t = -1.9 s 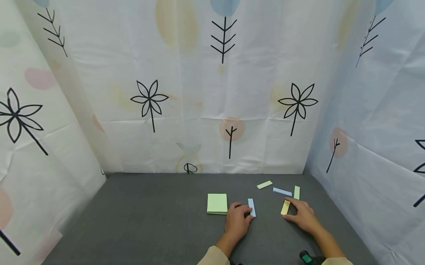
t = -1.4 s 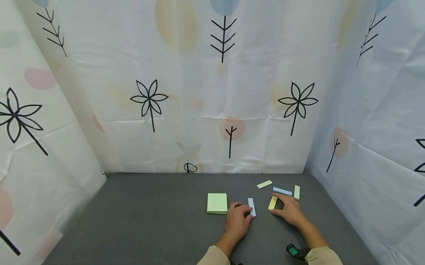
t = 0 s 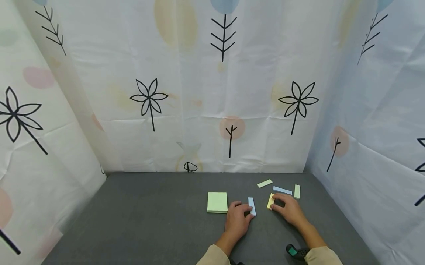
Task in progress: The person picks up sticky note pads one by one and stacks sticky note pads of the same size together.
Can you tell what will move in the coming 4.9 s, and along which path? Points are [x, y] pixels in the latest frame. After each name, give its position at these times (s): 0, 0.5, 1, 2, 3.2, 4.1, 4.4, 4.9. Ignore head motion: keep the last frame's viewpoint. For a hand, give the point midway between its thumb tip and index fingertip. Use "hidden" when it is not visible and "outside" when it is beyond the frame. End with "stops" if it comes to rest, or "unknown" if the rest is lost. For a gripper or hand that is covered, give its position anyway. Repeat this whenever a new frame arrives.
narrow yellow sticky note pad: [271, 201] [271, 201] [271, 203] [258, 202] [252, 205] stops
right hand: [272, 203] [273, 199] [273, 201] [259, 197] [252, 201] [252, 200] [258, 194] [266, 192]

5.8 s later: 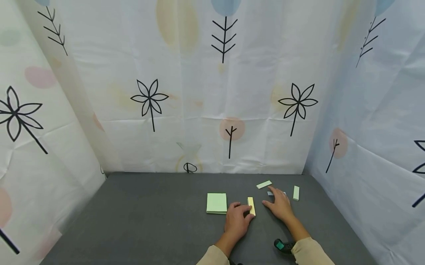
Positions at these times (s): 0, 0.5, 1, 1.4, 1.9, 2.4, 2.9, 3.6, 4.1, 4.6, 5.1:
narrow blue sticky note pad: [275, 194] [271, 199] [271, 198] [271, 199] [271, 199] [271, 199] [272, 198] [271, 199] [264, 197] [255, 203] [253, 204]
right hand: [267, 195] [267, 196] [268, 200] [268, 203] [269, 202] [272, 198] [276, 198] [276, 197] [266, 193] [256, 198] [253, 199]

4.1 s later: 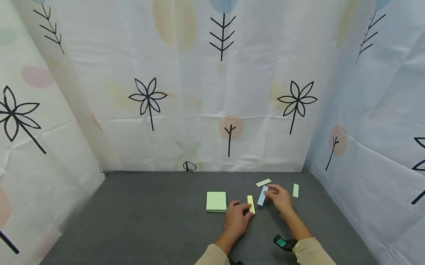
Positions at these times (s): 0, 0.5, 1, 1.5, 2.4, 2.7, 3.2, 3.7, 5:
narrow blue sticky note pad: [263, 196] [254, 201] [252, 203] stops
narrow green sticky note pad: [264, 183] [264, 183] [264, 183] [264, 183] [264, 183] [264, 183] [261, 184] [264, 187] [264, 194]
right hand: [265, 191] [255, 196] [252, 198] [251, 199] [258, 190] [260, 186] [256, 187] [259, 191] [264, 200]

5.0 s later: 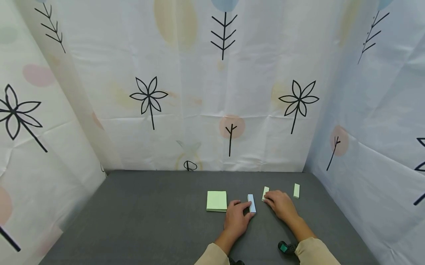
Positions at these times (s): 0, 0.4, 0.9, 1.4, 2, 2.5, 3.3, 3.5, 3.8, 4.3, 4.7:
narrow green sticky note pad: [265, 194] [265, 193] [265, 194] [265, 194] [265, 195] [263, 192] [255, 199] [254, 200] stops
right hand: [264, 200] [264, 200] [266, 191] [267, 191] [267, 192] [264, 186] [255, 194] [253, 195] [252, 196] stops

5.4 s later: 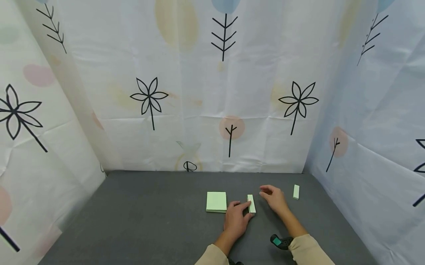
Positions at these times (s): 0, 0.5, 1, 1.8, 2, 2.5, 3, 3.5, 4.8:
narrow green sticky note pad: [296, 191] [296, 191] [296, 190] [280, 194] [277, 194] stops
right hand: [260, 191] [281, 189] [287, 195] [272, 199] [270, 199] [266, 201] [273, 200] [274, 201] [276, 192]

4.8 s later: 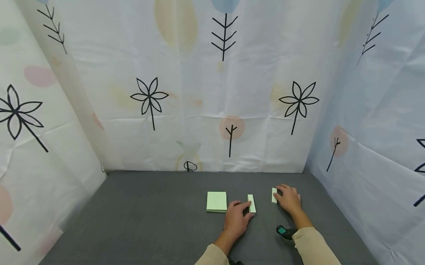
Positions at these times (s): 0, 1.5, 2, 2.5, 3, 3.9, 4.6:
narrow green sticky note pad: [274, 195] [255, 200] [253, 202] stops
right hand: [276, 192] [255, 194] [253, 196] [251, 197] [253, 195] [249, 198] unknown

